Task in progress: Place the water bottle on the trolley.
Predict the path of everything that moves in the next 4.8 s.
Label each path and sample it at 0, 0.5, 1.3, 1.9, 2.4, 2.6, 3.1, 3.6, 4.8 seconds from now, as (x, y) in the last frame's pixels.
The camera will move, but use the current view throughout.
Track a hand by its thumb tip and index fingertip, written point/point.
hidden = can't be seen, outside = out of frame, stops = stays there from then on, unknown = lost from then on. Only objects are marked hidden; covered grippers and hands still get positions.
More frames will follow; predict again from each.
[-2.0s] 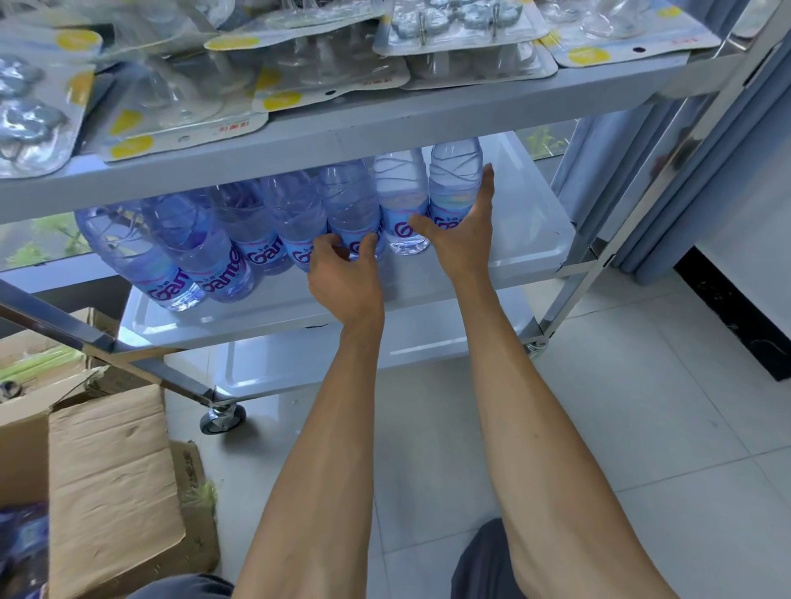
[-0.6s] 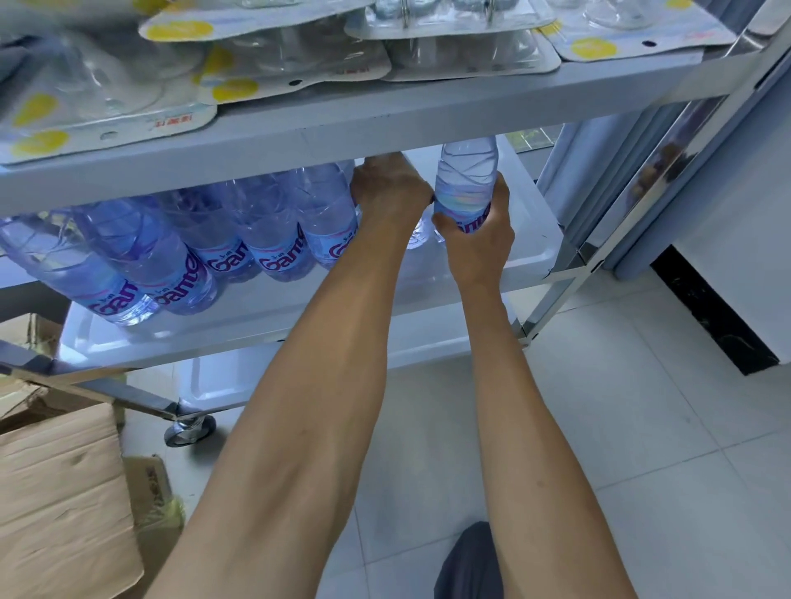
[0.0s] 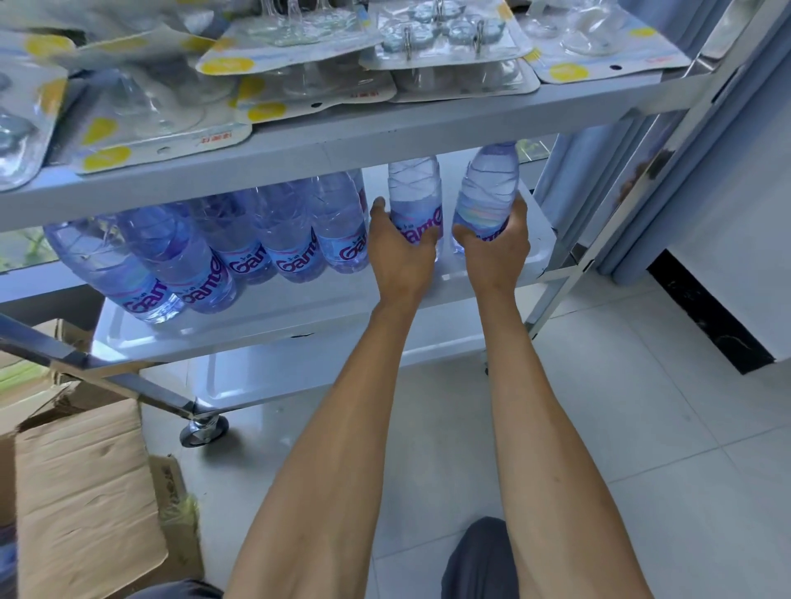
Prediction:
clear water bottle with blue label: (486, 198) (456, 199) (443, 200) stops
clear water bottle with blue label: (415, 201) (400, 212) (388, 210) stops
left hand: (431, 226)/(388, 200) (417, 244)/(385, 228) (352, 235)/(324, 242) (345, 246)/(330, 260) (354, 240)/(325, 250) (349, 244)/(326, 253) (356, 240)/(323, 251) (336, 251)/(309, 260) (294, 266)/(267, 258)
right hand: (453, 225)/(501, 191) (429, 234)/(470, 200) (414, 231)/(458, 200) (421, 242)/(474, 212) (432, 242)/(465, 219) (433, 241)/(465, 218) (395, 241)/(457, 219) (413, 247)/(450, 231) (335, 256)/(357, 243)

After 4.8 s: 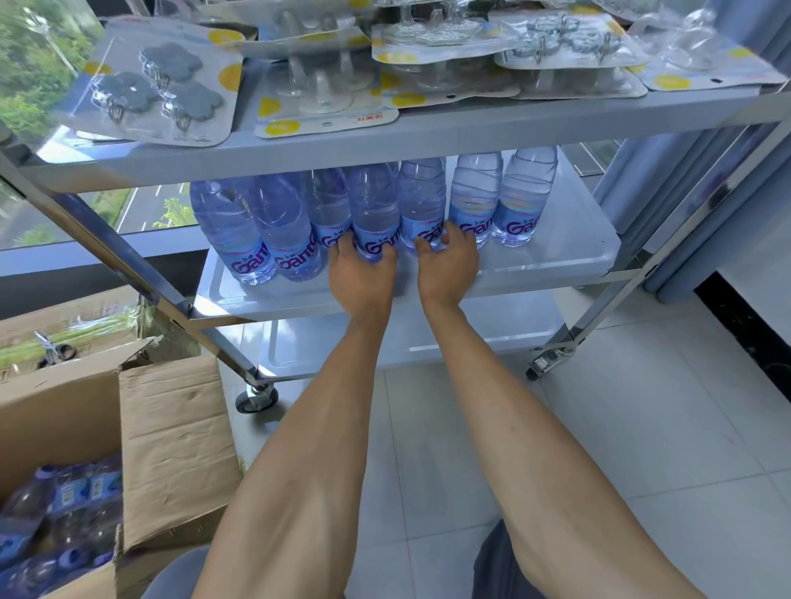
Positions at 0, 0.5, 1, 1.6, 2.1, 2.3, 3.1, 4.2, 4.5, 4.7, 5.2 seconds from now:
clear water bottle with blue label: hidden hidden hidden hidden hidden hidden hidden outside outside (62, 562) outside
clear water bottle with blue label: hidden hidden hidden hidden hidden hidden hidden (166, 481) (167, 481) (145, 473) (34, 459)
left hand: (383, 244)/(357, 235) (321, 171)/(295, 166) (328, 171)/(303, 177) (330, 176)/(307, 183) (303, 255)/(297, 269) (298, 257)/(292, 274) (6, 521)/outside (69, 559)/(60, 559) (72, 592)/(65, 575) (73, 569)/(40, 567) outside
right hand: (418, 239)/(437, 229) (408, 233)/(432, 226) (409, 229)/(435, 212) (370, 233)/(397, 214) (371, 233)/(396, 235) (375, 241)/(396, 244) (216, 399)/(213, 373) (149, 505)/(194, 482) (147, 510)/(194, 482) (125, 496)/(164, 477) outside/(58, 441)

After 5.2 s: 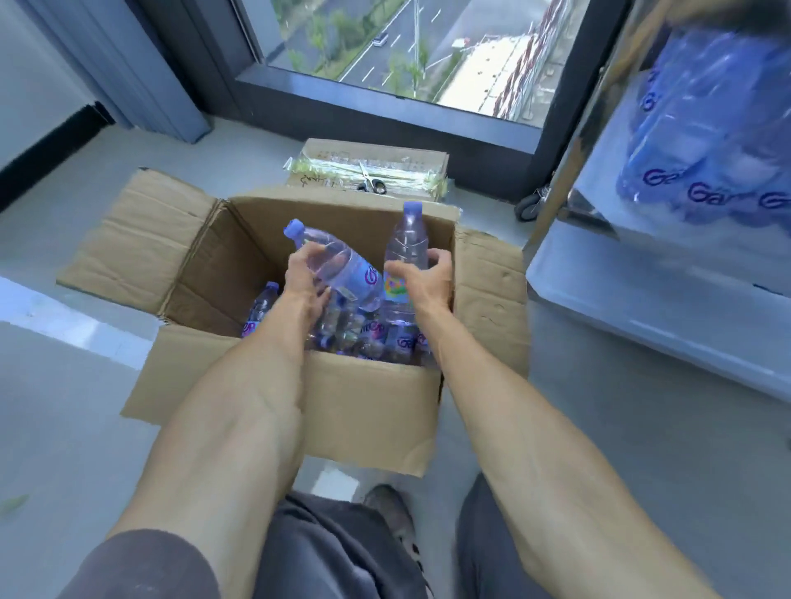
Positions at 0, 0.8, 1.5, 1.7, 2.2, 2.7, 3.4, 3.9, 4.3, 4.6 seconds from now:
clear water bottle with blue label: (340, 266) (728, 306) outside outside outside outside outside outside outside outside
clear water bottle with blue label: (405, 262) outside outside outside outside outside outside outside outside outside
left hand: (327, 248)/(331, 249) (699, 210)/(770, 270) outside outside outside outside outside outside outside outside
right hand: (387, 264)/(417, 257) outside outside outside outside outside unknown

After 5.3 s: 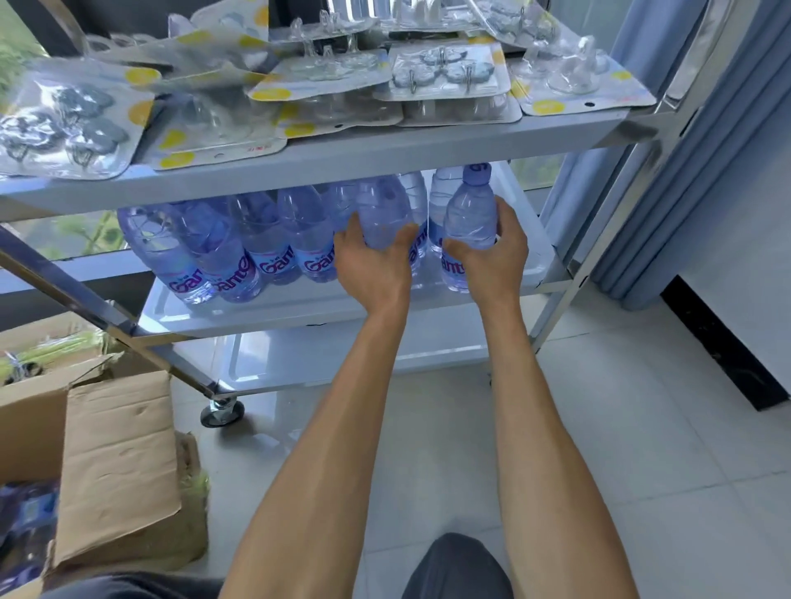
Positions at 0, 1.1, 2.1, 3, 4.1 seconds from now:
clear water bottle with blue label: (384, 220) (390, 228) (400, 219) stops
clear water bottle with blue label: (470, 231) (459, 218) (459, 217) (447, 208) (442, 210)
left hand: (410, 220)/(371, 214) (413, 256)/(364, 234) (424, 237)/(377, 228) (402, 266)/(394, 266) (355, 243)/(338, 255)
right hand: (444, 241)/(474, 211) (441, 248)/(478, 216) (446, 244)/(480, 216) (430, 235)/(466, 205) (433, 245)/(469, 214)

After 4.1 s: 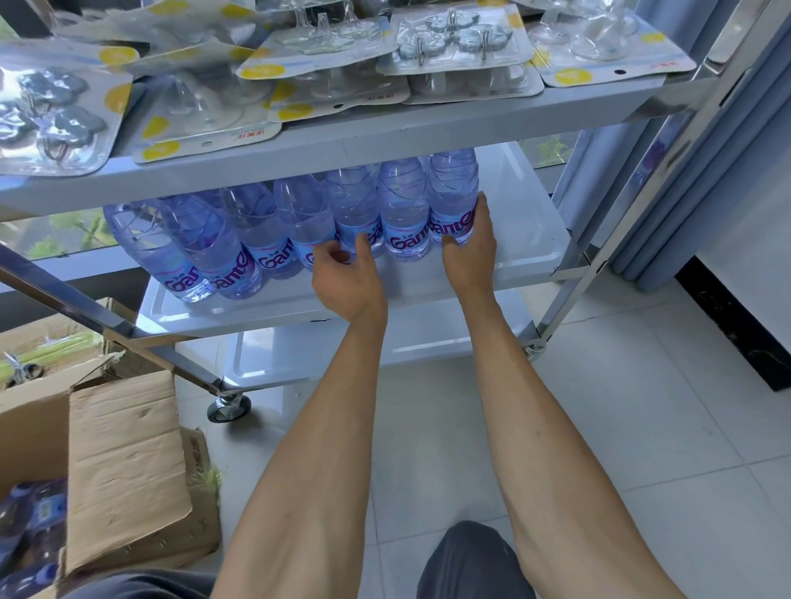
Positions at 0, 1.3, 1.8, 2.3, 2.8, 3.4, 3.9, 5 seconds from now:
clear water bottle with blue label: hidden hidden (119, 503) (119, 503) (117, 493) (73, 535) outside (217, 384)
clear water bottle with blue label: hidden hidden (159, 493) (159, 493) (163, 475) (146, 489) (82, 491) (362, 333)
left hand: (358, 233)/(341, 246) (44, 499)/(42, 480) outside (80, 508)/(77, 508) (103, 514)/(97, 511) (58, 517)/(57, 529) outside (141, 409)/(265, 381)
right hand: (442, 233)/(479, 197) (233, 415)/(237, 393) outside (132, 482)/(160, 464) (129, 494)/(144, 484) (109, 517)/(137, 486) (22, 491)/(64, 499) (327, 340)/(316, 331)

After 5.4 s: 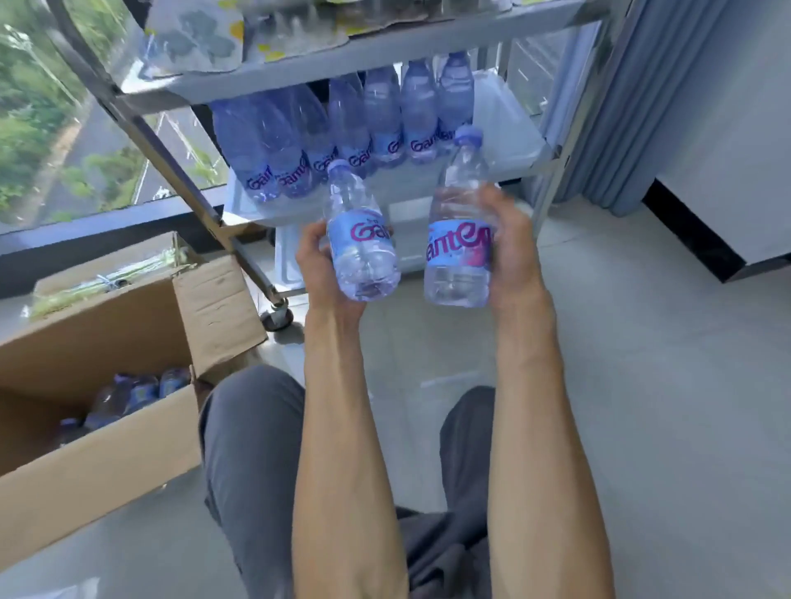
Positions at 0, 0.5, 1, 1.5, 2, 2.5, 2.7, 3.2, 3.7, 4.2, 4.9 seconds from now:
clear water bottle with blue label: (360, 232) (353, 242) (347, 252) (347, 226) (366, 242) (405, 218) (407, 175) (419, 123) stops
clear water bottle with blue label: (461, 222) (453, 232) (445, 243) (430, 229) (432, 229) (446, 208) (453, 175) (461, 118) stops

